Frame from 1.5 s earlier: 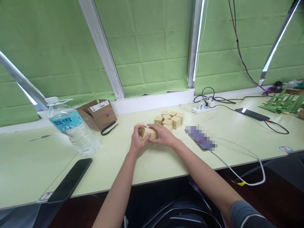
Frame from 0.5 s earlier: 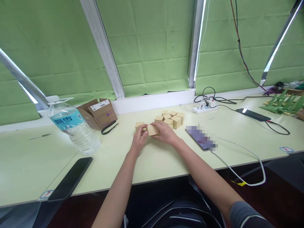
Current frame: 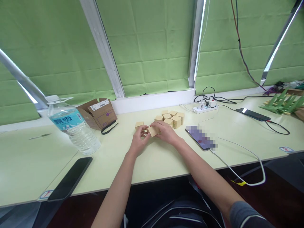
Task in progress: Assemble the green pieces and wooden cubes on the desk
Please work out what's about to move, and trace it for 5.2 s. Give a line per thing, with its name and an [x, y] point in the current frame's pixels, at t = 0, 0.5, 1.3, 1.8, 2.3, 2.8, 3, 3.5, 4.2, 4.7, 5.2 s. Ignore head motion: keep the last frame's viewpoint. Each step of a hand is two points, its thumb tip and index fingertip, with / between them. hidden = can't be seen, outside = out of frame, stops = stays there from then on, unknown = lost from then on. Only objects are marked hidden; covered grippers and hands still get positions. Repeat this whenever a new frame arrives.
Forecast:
small tan cardboard box: [153, 131] [153, 132] [153, 130] [149, 143] [150, 140] [151, 139] [151, 139] [148, 139] [149, 138] stops
round green piece: hidden hidden hidden hidden hidden hidden hidden [153, 132] [155, 131] [156, 127] [156, 122]
left hand: [150, 134]/[148, 128] [143, 136]/[144, 129] [143, 128]/[144, 125] [143, 129]/[140, 123] [145, 130]/[147, 129] [148, 133]/[150, 132] [149, 133]/[148, 132] [147, 133]/[146, 131] stops
right hand: [154, 134]/[150, 127] [155, 135]/[149, 128] [150, 137]/[152, 124] [151, 144]/[146, 139] [150, 141]/[152, 132] [150, 143]/[153, 131] [150, 143]/[152, 131] [155, 128]/[154, 127] [156, 135]/[155, 130] [156, 131]/[157, 126] [154, 128]/[157, 122]

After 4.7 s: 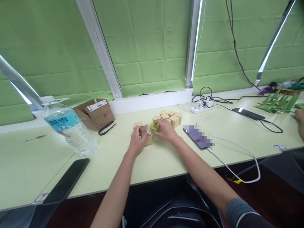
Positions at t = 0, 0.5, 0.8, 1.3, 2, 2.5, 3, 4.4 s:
round green piece: [154, 127] [154, 122] [150, 128] [149, 129] [150, 130] [149, 134] [149, 134] hidden
left hand: [146, 132]/[143, 132] [147, 132]/[143, 132] [151, 134]/[147, 132] [153, 136]/[145, 131] [153, 137]/[144, 133] [153, 137]/[145, 133] [153, 137]/[146, 132] [146, 133]/[148, 133]
right hand: [154, 131]/[155, 126] [152, 128]/[154, 122] [151, 132]/[149, 124] [152, 132]/[145, 127] [158, 131]/[147, 129] [153, 131]/[149, 131] [154, 129]/[151, 130] [151, 133]/[151, 133]

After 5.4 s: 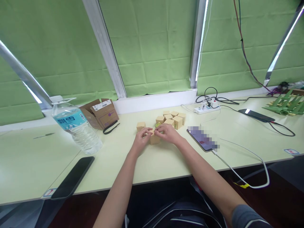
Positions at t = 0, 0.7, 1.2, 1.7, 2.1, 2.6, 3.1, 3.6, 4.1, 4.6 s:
small tan cardboard box: [154, 138] [155, 139] [156, 135] [161, 138] [164, 138] stops
small tan cardboard box: [141, 125] [141, 125] [141, 125] [141, 125] [141, 125] [141, 125] [141, 128] [144, 129] [146, 129] [145, 127]
round green piece: [158, 125] [158, 125] [158, 125] [158, 125] [158, 125] [157, 127] [158, 128] [152, 135] [151, 141] [151, 143]
left hand: [151, 134]/[151, 137] [153, 132]/[151, 129] [151, 132]/[152, 130] [154, 137]/[154, 129] [149, 136]/[151, 133] [137, 132]/[133, 126] [147, 131]/[138, 123] [146, 133]/[142, 126] [150, 133]/[143, 126] [149, 131]/[143, 123]
right hand: [154, 132]/[155, 137] [153, 133]/[154, 134] [161, 131]/[155, 131] [153, 136]/[154, 132] [158, 135]/[157, 132] [161, 124]/[160, 125] [160, 124]/[162, 123] [155, 131]/[154, 132] [152, 135]/[152, 138] [154, 126]/[153, 128]

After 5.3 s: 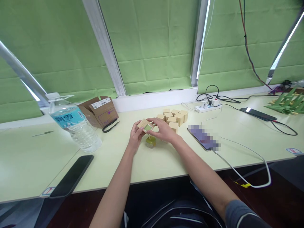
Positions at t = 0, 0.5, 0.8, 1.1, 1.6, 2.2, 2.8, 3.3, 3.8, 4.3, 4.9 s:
small tan cardboard box: [145, 126] [143, 125] [143, 125] [143, 126] [143, 125] [148, 126] [139, 125] [138, 125] [142, 125] [143, 126] [145, 127]
left hand: [143, 126]/[142, 122] [138, 124]/[140, 121] [139, 124]/[140, 120] [140, 125]/[140, 120] [142, 126]/[140, 121] [147, 129]/[141, 119] [137, 123]/[136, 119] [135, 124]/[135, 120] [141, 130]/[138, 121] [143, 129]/[138, 121] [142, 127]/[139, 123]
right hand: [148, 132]/[146, 121] [148, 129]/[147, 119] [149, 129]/[147, 120] [148, 129]/[147, 120] [150, 130]/[147, 121] [155, 130]/[149, 119] [157, 128]/[150, 126] [155, 126]/[151, 126] [160, 127]/[150, 126] [151, 126]/[150, 127] [155, 124]/[150, 119]

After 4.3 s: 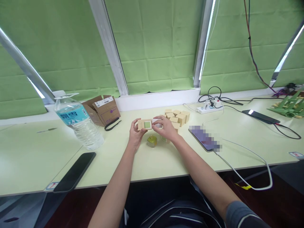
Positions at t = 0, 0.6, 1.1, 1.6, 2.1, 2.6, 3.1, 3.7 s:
small tan cardboard box: [145, 125] [147, 126] [141, 125] [139, 125] [141, 126] [144, 128] stops
round green piece: [152, 141] [152, 141] [152, 141] [152, 140] [153, 125] [154, 122] [156, 123] [155, 125]
left hand: [145, 128]/[140, 120] [144, 126]/[141, 122] [139, 122]/[137, 122] [136, 123]/[133, 124] [140, 123]/[137, 122] [144, 124]/[142, 125] stops
right hand: [153, 126]/[152, 127] [157, 124]/[152, 118] [154, 126]/[153, 119] [151, 147]/[155, 139] [153, 130]/[151, 120] [153, 127]/[153, 117] [154, 128]/[154, 120] [155, 130]/[152, 121]

